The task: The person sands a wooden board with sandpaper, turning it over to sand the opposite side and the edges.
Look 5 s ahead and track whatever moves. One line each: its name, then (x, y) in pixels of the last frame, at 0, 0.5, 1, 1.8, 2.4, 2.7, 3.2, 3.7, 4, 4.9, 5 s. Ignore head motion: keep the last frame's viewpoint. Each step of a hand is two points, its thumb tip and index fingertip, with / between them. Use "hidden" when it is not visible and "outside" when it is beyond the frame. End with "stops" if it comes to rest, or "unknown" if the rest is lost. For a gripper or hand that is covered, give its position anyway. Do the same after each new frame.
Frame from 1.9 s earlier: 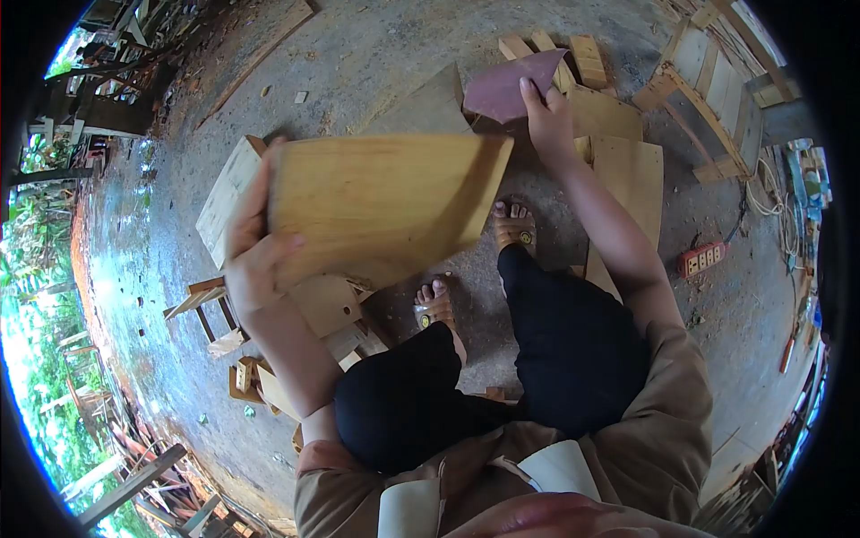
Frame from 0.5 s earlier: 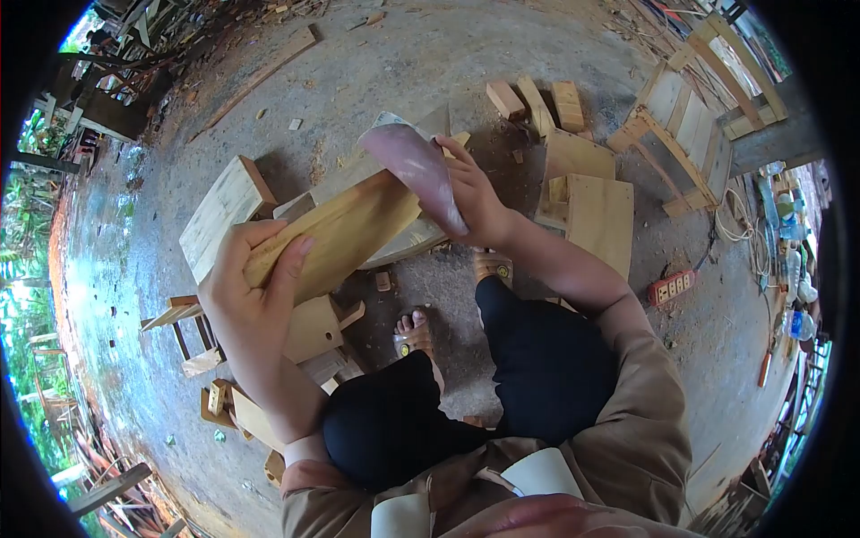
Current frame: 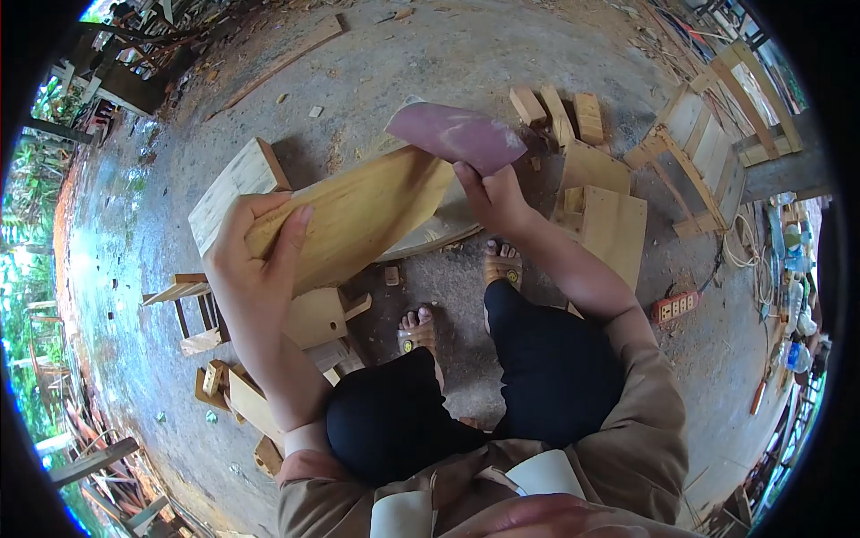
yellowish wooden board: (356, 215) (348, 215) (344, 217) (347, 220) (342, 221) (345, 220) (358, 215) (364, 215) (342, 216) (378, 205) (374, 213)
purple sandpaper sheet: (457, 136) (462, 135) (462, 120) (473, 114) (484, 119) (455, 134) (470, 143) (511, 134) (517, 148) (503, 154) (493, 163)
left hand: (300, 209)/(282, 205) (299, 210)/(278, 203) (292, 209)/(273, 203) (305, 209)/(282, 204) (318, 216)/(287, 212) (323, 216)/(288, 211) (343, 221)/(307, 220) (359, 227)/(316, 229) (307, 214)/(271, 213) (383, 232)/(329, 202) (357, 208)/(320, 201)
right hand: (463, 160)/(453, 143) (462, 158)/(453, 140) (458, 149)/(453, 128) (477, 134)/(474, 122) (484, 138)/(479, 128) (458, 157)/(449, 138) (472, 170)/(461, 151) (518, 150)/(514, 144) (521, 157)/(522, 155) (510, 163)/(509, 165) (497, 177)/(504, 186)

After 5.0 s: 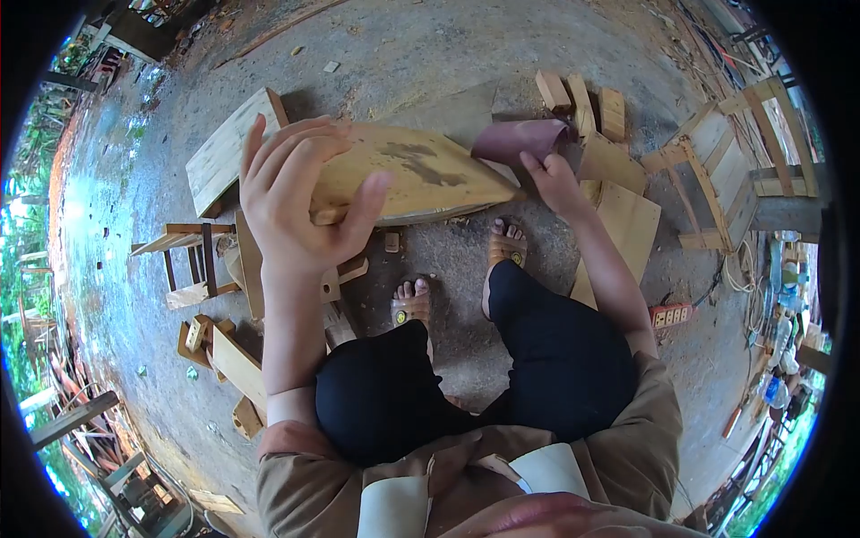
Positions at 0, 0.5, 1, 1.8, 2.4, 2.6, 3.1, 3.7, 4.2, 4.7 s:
yellowish wooden board: (403, 172) (388, 173) (392, 170) (383, 168) (378, 175) (378, 172) (377, 174) (367, 181) (353, 157) (362, 170)
purple sandpaper sheet: (519, 141) (482, 164) (486, 149) (447, 156) (453, 141) (451, 137) (435, 120) (447, 120) (514, 119) (521, 107)
left hand: (384, 164)/(341, 151) (349, 193)/(326, 182) (313, 183)/(302, 179) (374, 201)/(337, 194) (348, 198)/(313, 199) (357, 199)/(319, 200) (355, 201)/(314, 203) (366, 234)/(322, 201) (268, 143)/(271, 106) (341, 73)/(317, 79)
right hand: (522, 156)/(526, 166) (488, 193)/(474, 176) (486, 177)/(487, 181) (454, 184)/(439, 162) (456, 157)/(448, 146) (453, 158)/(446, 150) (437, 142)/(436, 139) (443, 133)/(438, 130) (516, 135)/(516, 133) (528, 134)/(533, 134)

